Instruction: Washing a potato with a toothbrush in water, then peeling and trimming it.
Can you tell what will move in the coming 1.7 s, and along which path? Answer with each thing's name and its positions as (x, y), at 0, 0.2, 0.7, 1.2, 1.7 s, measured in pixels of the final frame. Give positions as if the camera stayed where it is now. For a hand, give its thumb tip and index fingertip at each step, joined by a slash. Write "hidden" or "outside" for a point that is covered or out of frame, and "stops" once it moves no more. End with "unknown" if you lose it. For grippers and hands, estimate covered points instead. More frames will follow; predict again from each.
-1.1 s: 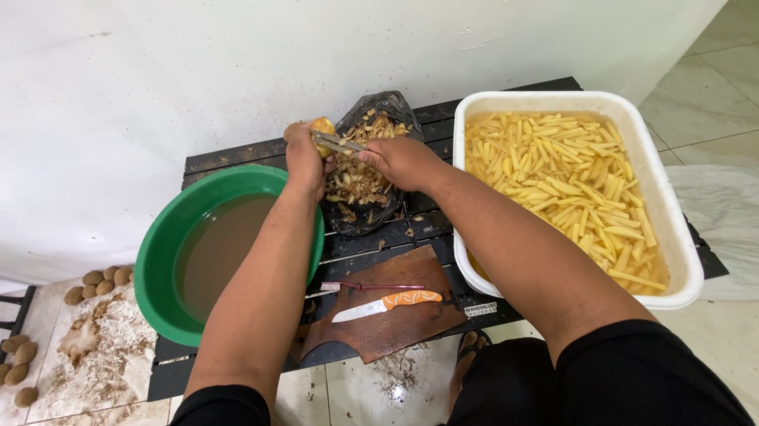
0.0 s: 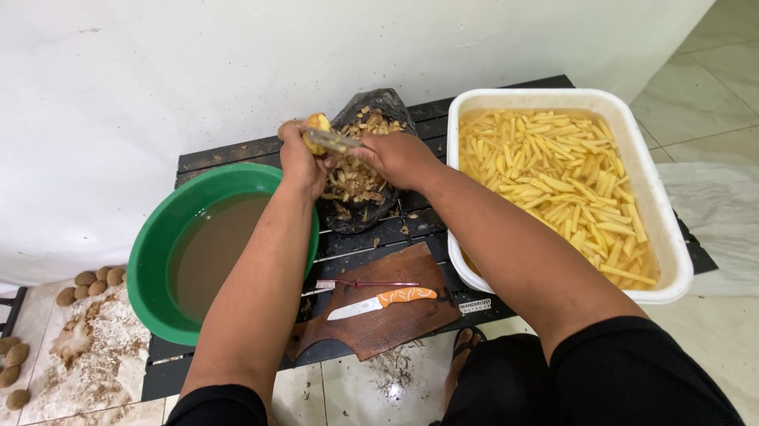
partly peeled potato: (315, 131) (319, 130) (325, 133) (333, 141) (342, 148)
metal vegetable peeler: (333, 141) (332, 142) (334, 134) (335, 131) (352, 121)
left hand: (301, 125)/(315, 123) (298, 122)/(317, 119) (306, 127)/(325, 127) (315, 131)/(331, 138) (331, 141)/(347, 148)
right hand: (354, 145)/(367, 159) (353, 145)/(371, 160) (355, 139)/(371, 159) (358, 134)/(368, 153) (368, 127)/(379, 153)

